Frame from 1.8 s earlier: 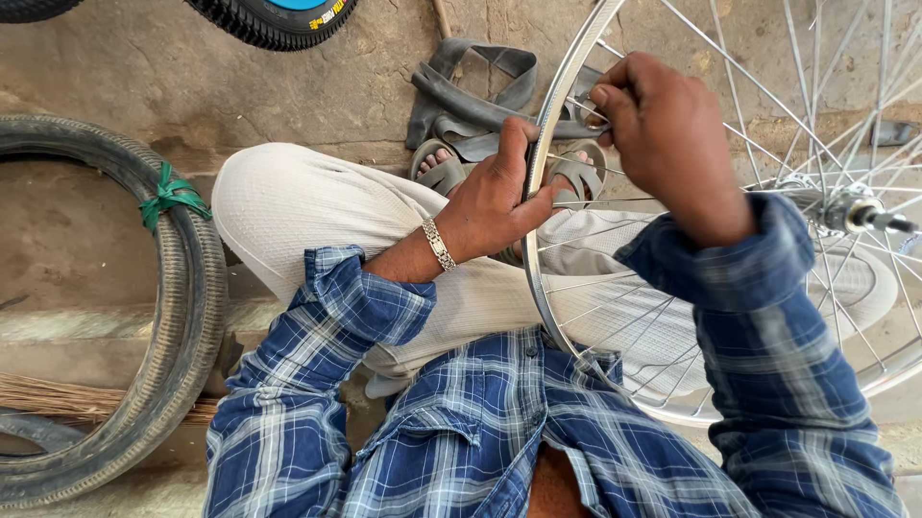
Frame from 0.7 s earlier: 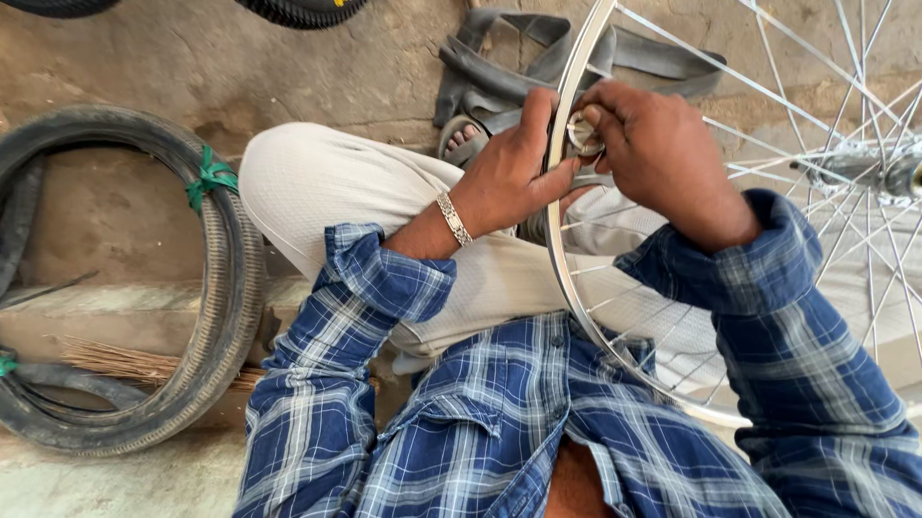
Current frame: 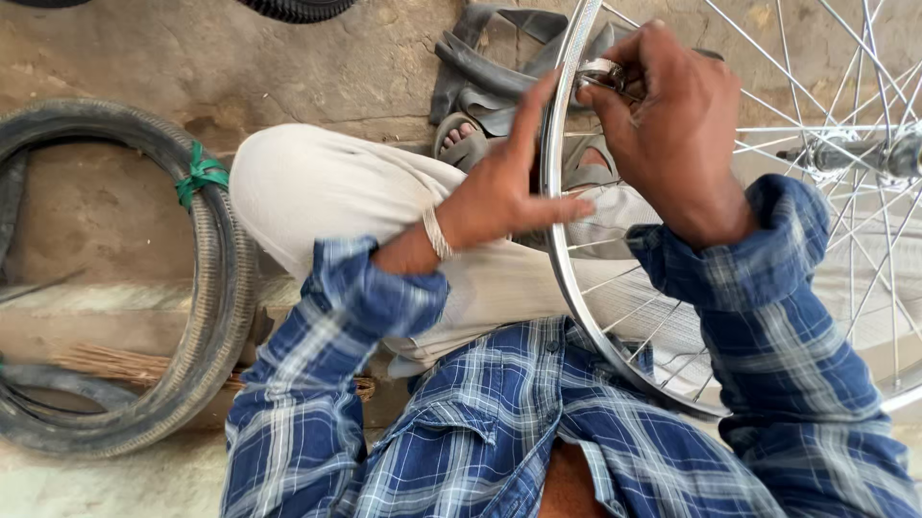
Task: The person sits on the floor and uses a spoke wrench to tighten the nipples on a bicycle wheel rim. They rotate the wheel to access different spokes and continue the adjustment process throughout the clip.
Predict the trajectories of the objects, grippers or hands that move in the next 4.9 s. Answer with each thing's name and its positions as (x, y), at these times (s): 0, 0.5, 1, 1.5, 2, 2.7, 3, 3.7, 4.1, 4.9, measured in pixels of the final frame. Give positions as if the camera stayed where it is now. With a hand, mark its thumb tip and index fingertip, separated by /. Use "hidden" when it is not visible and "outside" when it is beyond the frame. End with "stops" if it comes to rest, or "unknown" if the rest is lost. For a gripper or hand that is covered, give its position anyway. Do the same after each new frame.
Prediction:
silver spoked bicycle wheel: (862, 155) (879, 180) (882, 174) (871, 170) (873, 172) (877, 183) (873, 182) (866, 178) (869, 180) (889, 207)
round metal spoke wrench: (598, 78) (647, 20) (587, 82) (582, 97) (597, 87) (629, 32) (626, 28) (587, 94) (580, 107) (571, 114)
left hand: (582, 197)/(543, 63) (555, 159)/(562, 27) (547, 161)/(558, 22) (552, 165)/(548, 39) (550, 162)/(557, 37) (569, 174)/(570, 29) (556, 173)/(563, 33) (555, 171)/(558, 33) (551, 172)/(557, 30) (553, 173)/(565, 64)
right hand: (588, 90)/(617, 74) (657, 35)/(678, 31) (591, 83)/(610, 74) (598, 65)/(604, 76) (584, 107)/(607, 66) (614, 71)/(660, 72) (614, 60)/(651, 59) (602, 84)/(595, 72) (600, 88)/(592, 89) (587, 97)/(577, 91)

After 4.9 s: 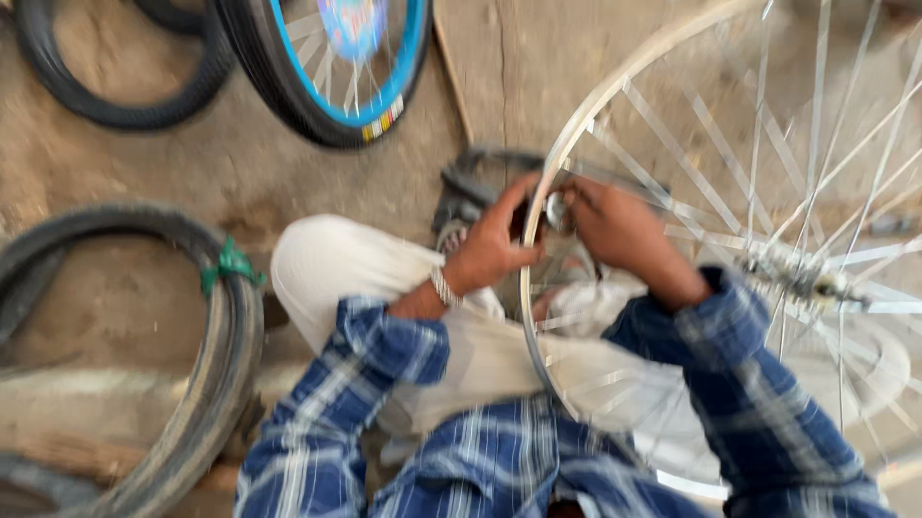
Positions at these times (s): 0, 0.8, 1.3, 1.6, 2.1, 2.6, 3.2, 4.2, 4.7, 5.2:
silver spoked bicycle wheel: (800, 278) (797, 280) (784, 276) (783, 271) (776, 263) (776, 264) (777, 267) (785, 276) (782, 276) (743, 254)
round metal spoke wrench: (556, 210) (559, 215) (561, 210) (562, 208) (562, 203) (562, 206) (562, 207) (516, 197) (494, 192) (513, 182)
left hand: (544, 253)/(549, 175) (537, 258)/(542, 172) (536, 259)/(537, 175) (533, 271)/(540, 174) (520, 249)/(538, 175) (521, 250)/(540, 173) (522, 252)/(536, 174) (532, 233)/(540, 175) (497, 172)/(486, 157) (525, 189)/(537, 171)
right hand: (567, 198)/(559, 194) (545, 230)/(561, 197) (554, 231)/(552, 192) (552, 229)/(556, 189) (552, 222)/(568, 191) (550, 230)/(556, 186) (554, 230)/(557, 184) (541, 235)/(557, 185) (529, 254)/(543, 215) (517, 279)/(539, 249)

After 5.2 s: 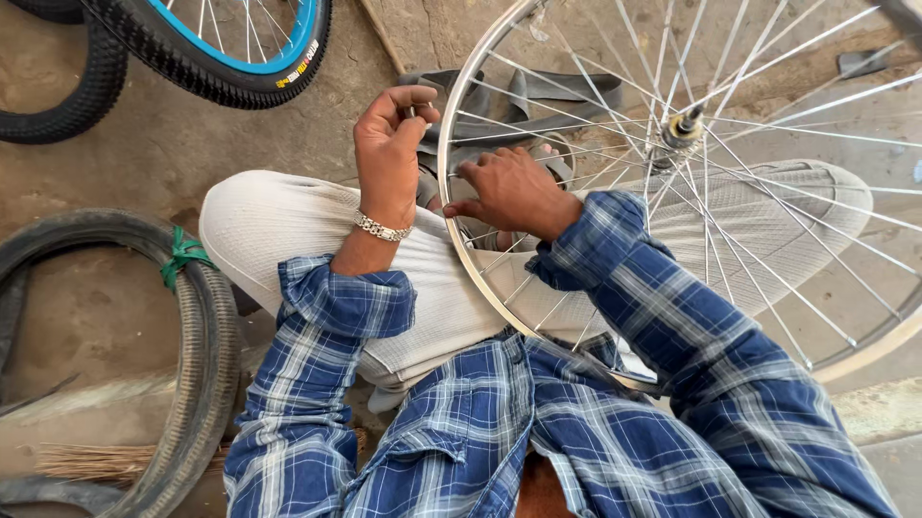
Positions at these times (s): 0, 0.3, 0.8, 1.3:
silver spoked bicycle wheel: (674, 141) (637, 127) (600, 98) outside
round metal spoke wrench: (408, 112) (413, 105) (391, 91) (338, 41)
left hand: (424, 117)/(431, 94) (427, 112)/(432, 88) (406, 97)/(405, 72) (361, 65)/(371, 42)
right hand: (444, 217)/(467, 179) (432, 223)/(442, 194) (423, 182)/(433, 169) (484, 208)/(493, 174)

